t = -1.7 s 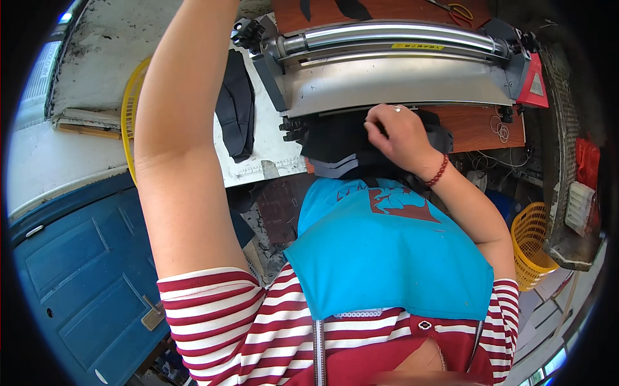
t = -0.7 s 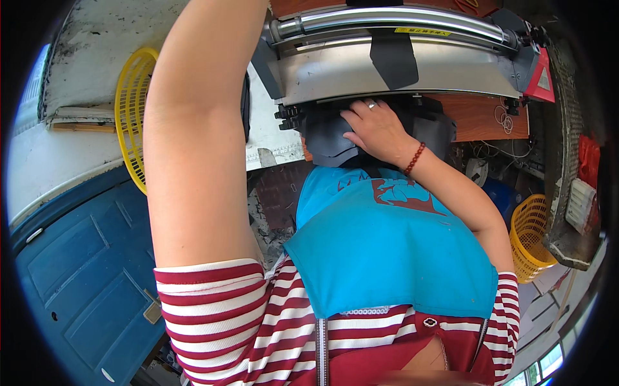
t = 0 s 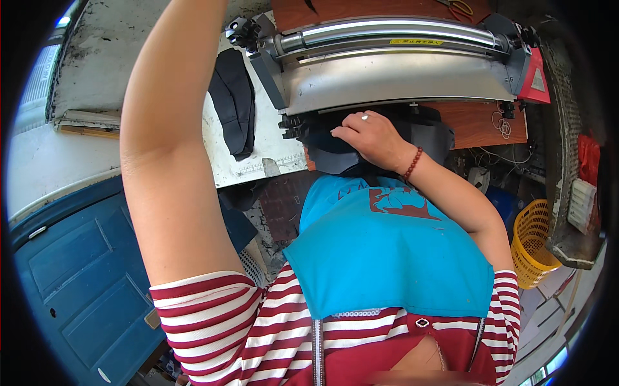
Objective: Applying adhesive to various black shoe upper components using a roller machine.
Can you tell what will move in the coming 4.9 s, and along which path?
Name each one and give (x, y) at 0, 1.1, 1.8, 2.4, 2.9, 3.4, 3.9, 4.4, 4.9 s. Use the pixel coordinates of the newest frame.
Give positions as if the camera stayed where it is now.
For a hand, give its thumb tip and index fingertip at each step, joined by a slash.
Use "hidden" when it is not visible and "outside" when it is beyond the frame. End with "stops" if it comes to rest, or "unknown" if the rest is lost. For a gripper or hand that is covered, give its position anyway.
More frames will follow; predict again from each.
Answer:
black shoe upper piece: (340, 143) (385, 56) (357, 6) hidden hidden hidden hidden hidden hidden
black shoe upper piece: hidden hidden (394, 101) (391, 60) (378, 32) (365, 9) hidden hidden hidden
black shoe upper piece: hidden hidden hidden hidden (337, 134) (380, 123) (397, 91) (382, 56) (349, 4)
right hand: (346, 137)/(340, 134) (349, 150)/(349, 138) (397, 73)/(392, 70) (357, 149)/(358, 136) (345, 141)/(350, 135) (383, 114)/(384, 117) (408, 72)/(412, 74) (350, 138)/(357, 127) (386, 112)/(387, 110)

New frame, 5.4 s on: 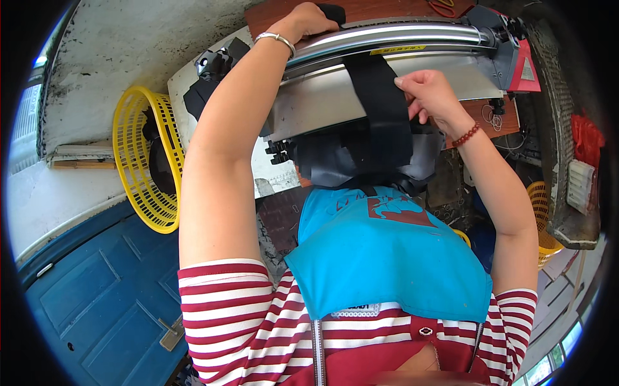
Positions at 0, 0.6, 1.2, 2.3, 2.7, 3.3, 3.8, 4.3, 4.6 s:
black shoe upper piece: (385, 108) (348, 43) (156, 35) hidden hidden hidden hidden hidden hidden
black shoe upper piece: hidden hidden (334, 149) (392, 106) (392, 78) (354, 13) (331, 15) hidden hidden
black shoe upper piece: hidden hidden hidden hidden hidden (354, 149) (383, 106) (384, 67) (358, 23)
left hand: (332, 24)/(322, 30) outside (141, 48)/(139, 38) (353, 24)/(341, 32) outside unknown
right hand: (395, 80)/(397, 90) (347, 158)/(347, 143) (345, 160)/(347, 149) (391, 75)/(391, 70) (352, 157)/(350, 143) (367, 138)/(372, 135) (383, 74)/(385, 62) (346, 153)/(348, 140) (343, 156)/(343, 147)

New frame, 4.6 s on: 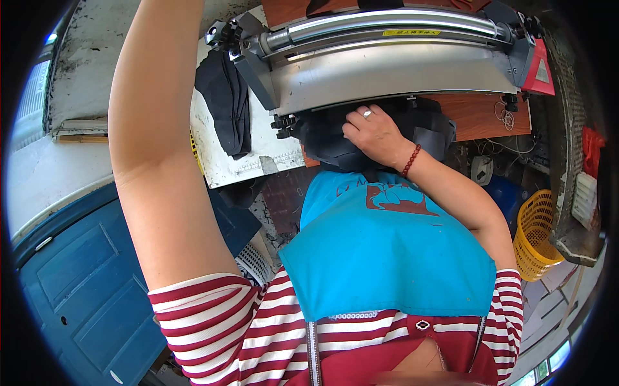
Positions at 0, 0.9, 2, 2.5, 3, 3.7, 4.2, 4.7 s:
black shoe upper piece: (339, 133) (392, 83) outside hidden hidden hidden hidden hidden
black shoe upper piece: hidden hidden (392, 95) (386, 55) outside outside hidden hidden
black shoe upper piece: hidden hidden hidden hidden (364, 130) (395, 82) outside outside
right hand: (350, 138)/(351, 129) (401, 107)/(404, 101) (386, 54)/(385, 50) (377, 132)/(375, 119) (375, 128)/(376, 118) (392, 61)/(393, 57) (393, 133)/(394, 123) (373, 138)/(377, 116)

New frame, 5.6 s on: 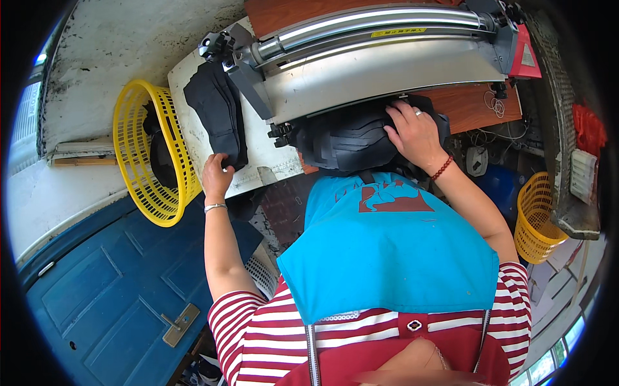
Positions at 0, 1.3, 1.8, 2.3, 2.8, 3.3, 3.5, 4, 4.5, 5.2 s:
black shoe upper piece: (363, 121) (362, 130) (360, 123) (403, 100) (399, 87) (370, 34) (353, 1) outside outside outside
black shoe upper piece: hidden hidden hidden hidden hidden hidden hidden hidden (366, 131) (388, 105)
left hand: (229, 167)/(225, 158) (350, 157)/(361, 143) (349, 155)/(362, 142) (363, 12)/(350, 7) (351, 11)/(337, 18) (341, 12)/(331, 12) (329, 11)/(325, 11) outside outside outside
right hand: (391, 129)/(390, 110) (376, 140)/(378, 122) (375, 130)/(377, 125) (421, 96)/(419, 86) (412, 75)/(415, 75) (405, 123)/(406, 118) (405, 133)/(407, 129) (396, 129)/(398, 120) (379, 127)/(382, 120) (400, 98)/(397, 88)

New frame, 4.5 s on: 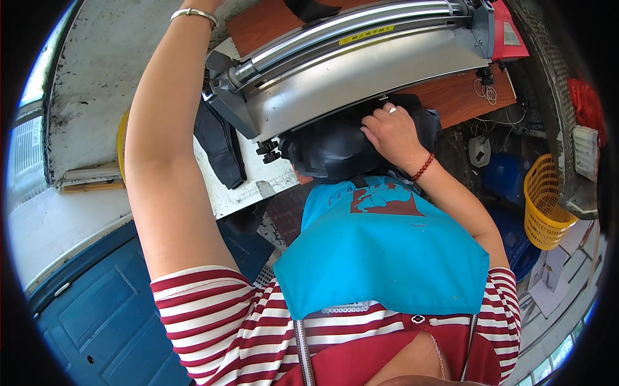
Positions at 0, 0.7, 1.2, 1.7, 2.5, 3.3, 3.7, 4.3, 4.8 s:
black shoe upper piece: (309, 9) outside (310, 18) hidden hidden hidden hidden hidden hidden
black shoe upper piece: (353, 137) (368, 109) (372, 89) (336, 28) (283, 31) (283, 22) (307, 15) hidden hidden
black shoe upper piece: hidden hidden hidden hidden (341, 142) (363, 119) (367, 92) (329, 11) outside
left hand: outside outside (313, 22)/(306, 34) outside outside outside (316, 23)/(301, 34) (293, 1)/(284, 5) outside
right hand: (365, 131)/(368, 124) (379, 101)/(375, 91) (374, 72)/(374, 69) (367, 135)/(365, 116) (356, 168)/(350, 149) (367, 96)/(365, 90) (363, 63)/(364, 56) (363, 128)/(362, 122) (359, 121)/(358, 114)

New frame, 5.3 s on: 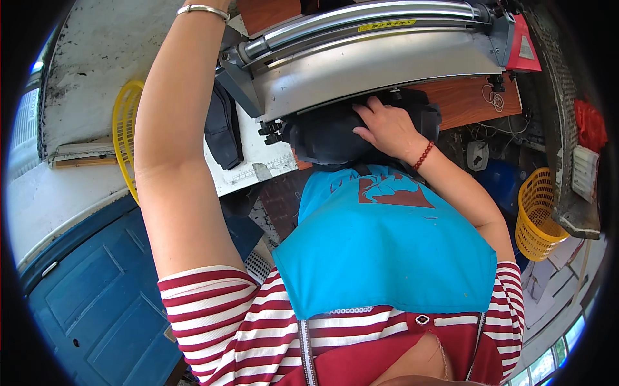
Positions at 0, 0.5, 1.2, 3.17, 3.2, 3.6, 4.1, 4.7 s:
black shoe upper piece: (324, 5) outside outside hidden hidden hidden hidden hidden
black shoe upper piece: (343, 130) (344, 131) (378, 87) (312, 5) (311, 6) (310, 4) outside outside
black shoe upper piece: hidden hidden hidden (345, 128) (345, 128) (346, 129) (351, 125) (384, 82)
left hand: outside outside (344, 4)/(331, 15) outside outside outside outside (330, 10)/(319, 16)
right hand: (359, 127)/(359, 111) (359, 132)/(362, 125) (383, 55)/(390, 50) (361, 137)/(358, 122) (361, 137)/(358, 122) (363, 134)/(360, 118) (370, 126)/(374, 116) (389, 61)/(390, 55)

